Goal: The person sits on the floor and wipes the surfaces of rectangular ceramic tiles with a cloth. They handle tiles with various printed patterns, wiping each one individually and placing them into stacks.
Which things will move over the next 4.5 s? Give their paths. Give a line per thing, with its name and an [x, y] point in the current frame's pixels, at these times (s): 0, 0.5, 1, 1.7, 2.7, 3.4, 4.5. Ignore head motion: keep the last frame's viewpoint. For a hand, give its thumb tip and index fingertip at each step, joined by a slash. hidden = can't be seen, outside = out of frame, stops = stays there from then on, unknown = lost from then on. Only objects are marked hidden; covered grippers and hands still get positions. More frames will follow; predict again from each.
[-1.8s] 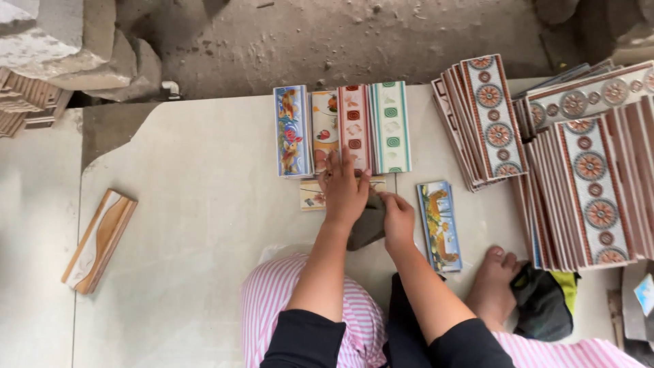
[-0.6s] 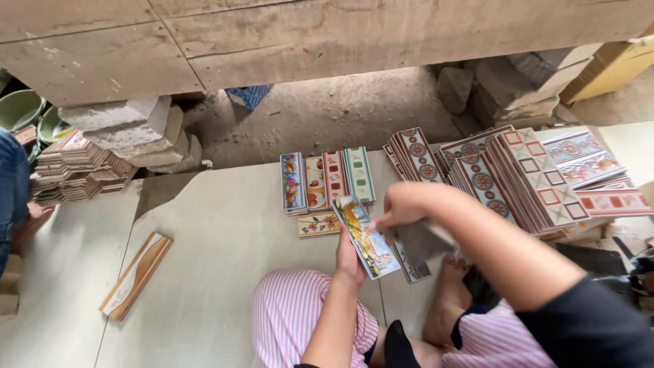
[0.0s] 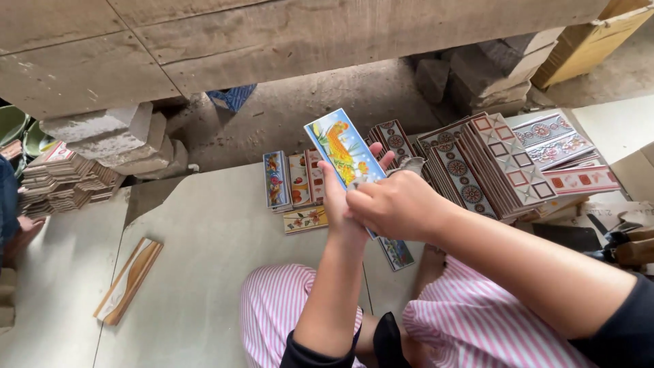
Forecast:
grey wiping cloth: [411, 170] [451, 161] [441, 172] [458, 122] [486, 195] [497, 196] [486, 211]
blue tile with golden fish pattern: [353, 169] [393, 219] [383, 232] [436, 214] [469, 201] [472, 196] [464, 172]
left hand: [321, 160]/[358, 143] [359, 195]/[403, 198] [352, 206]/[391, 197] [405, 179]/[463, 173] [457, 183]/[481, 199] [452, 188]/[473, 192] [442, 164]/[467, 161]
right hand: [354, 211]/[358, 204] [359, 177]/[380, 175] [354, 200]/[375, 201] [437, 134]/[465, 131] [474, 195]/[479, 186] [487, 196]/[492, 192] [476, 213]/[484, 212]

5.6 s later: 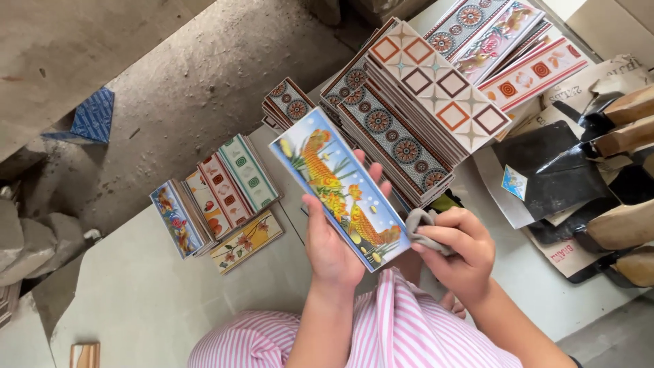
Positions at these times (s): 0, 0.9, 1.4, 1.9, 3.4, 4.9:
grey wiping cloth: [426, 230] [425, 140] [352, 246] [394, 185] [355, 257] [376, 266]
blue tile with golden fish pattern: [341, 190] [385, 220] [355, 221] [377, 233] [353, 229] [299, 233]
left hand: [308, 197]/[345, 156] [357, 205]/[400, 202] [317, 205]/[369, 195] [409, 257]/[381, 197] [393, 281]/[347, 191] [246, 235]/[278, 195]
right hand: [414, 243]/[422, 230] [407, 138]/[415, 133] [349, 260]/[345, 248] [390, 189]/[387, 181] [356, 264]/[346, 262] [373, 268]/[372, 269]

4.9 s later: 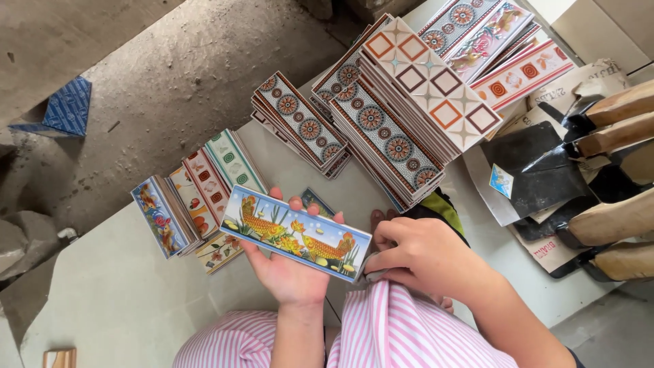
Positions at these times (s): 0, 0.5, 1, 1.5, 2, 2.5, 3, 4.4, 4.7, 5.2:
grey wiping cloth: [374, 268] [386, 251] [395, 253] [385, 251] [399, 279] [377, 257] [371, 280] [383, 275] [385, 271] [393, 257]
blue tile with golden fish pattern: [295, 234] [289, 242] [297, 246] [285, 251] [274, 248] [274, 246] [271, 250] [361, 246] [353, 250] [340, 253]
left hand: [240, 237]/[274, 195] [233, 257]/[261, 205] [241, 270]/[283, 213] [236, 283]/[260, 219] [222, 279]/[247, 214] [221, 281]/[250, 209] [218, 285]/[245, 212] [322, 273]/[388, 211] [312, 276]/[383, 215] [302, 290]/[358, 216]
right hand: [371, 269]/[370, 270] [385, 256]/[375, 262] [389, 257]/[381, 263] [391, 239]/[383, 252] [408, 287]/[400, 282] [359, 279]/[358, 238] [362, 295]/[356, 272] [382, 285]/[372, 266] [380, 278]/[375, 260] [380, 255]/[383, 243]

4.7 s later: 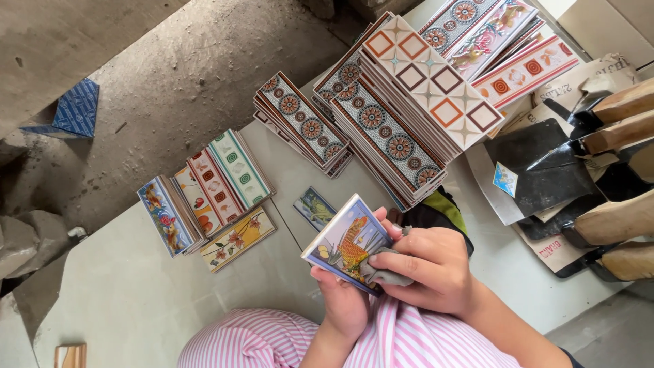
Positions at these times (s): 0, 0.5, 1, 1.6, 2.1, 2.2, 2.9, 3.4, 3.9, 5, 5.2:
grey wiping cloth: [384, 270] [393, 255] [414, 232] [416, 250] [418, 250] [425, 250] [424, 245] [441, 242] [416, 250] [366, 244] [377, 241]
blue tile with golden fish pattern: [353, 248] [339, 251] [386, 251] [390, 239] [385, 242] [390, 242] [390, 244] [400, 242] [392, 244] [299, 221] [284, 221]
left hand: [311, 274]/[383, 214] [301, 288]/[358, 214] [360, 265]/[405, 226] [378, 271]/[390, 210] [382, 276]/[383, 214] [386, 278]/[386, 215] [384, 274]/[390, 219] [396, 271]/[388, 217] [393, 274]/[385, 216] [247, 226]/[294, 181] [224, 235]/[267, 182]
right hand: [379, 277]/[375, 259] [380, 254]/[383, 242] [401, 237]/[407, 217] [414, 268]/[405, 240] [415, 237]/[405, 229] [425, 231]/[411, 227] [424, 237]/[410, 231] [453, 222]/[438, 217] [414, 239]/[400, 236] [378, 246]/[358, 249] [389, 235]/[368, 245]

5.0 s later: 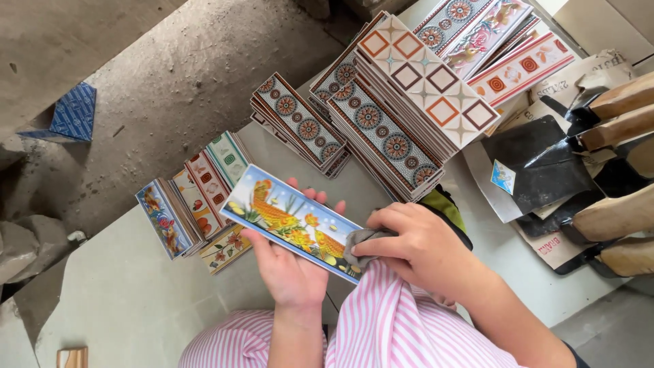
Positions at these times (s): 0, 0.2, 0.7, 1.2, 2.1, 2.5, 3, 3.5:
grey wiping cloth: [364, 245] [374, 242] [391, 241] [383, 261] [328, 267] [305, 281] [245, 305] [216, 284]
blue tile with golden fish pattern: [296, 224] [280, 224] [284, 228] [297, 239] [273, 220] [195, 234] [149, 237] [151, 230]
left hand: [244, 230]/[291, 183] [220, 239]/[263, 185] [221, 246]/[262, 185] [240, 238]/[279, 195] [302, 264]/[286, 229] [226, 271]/[212, 247] [174, 265]/[146, 252] [168, 264]/[146, 251]
right hand: [375, 247]/[355, 250] [386, 236]/[365, 246] [397, 233]/[371, 243] [380, 245]/[363, 246] [307, 239]/[305, 244] [267, 273]/[282, 271] [208, 308]/[223, 299] [166, 291]/[176, 267]

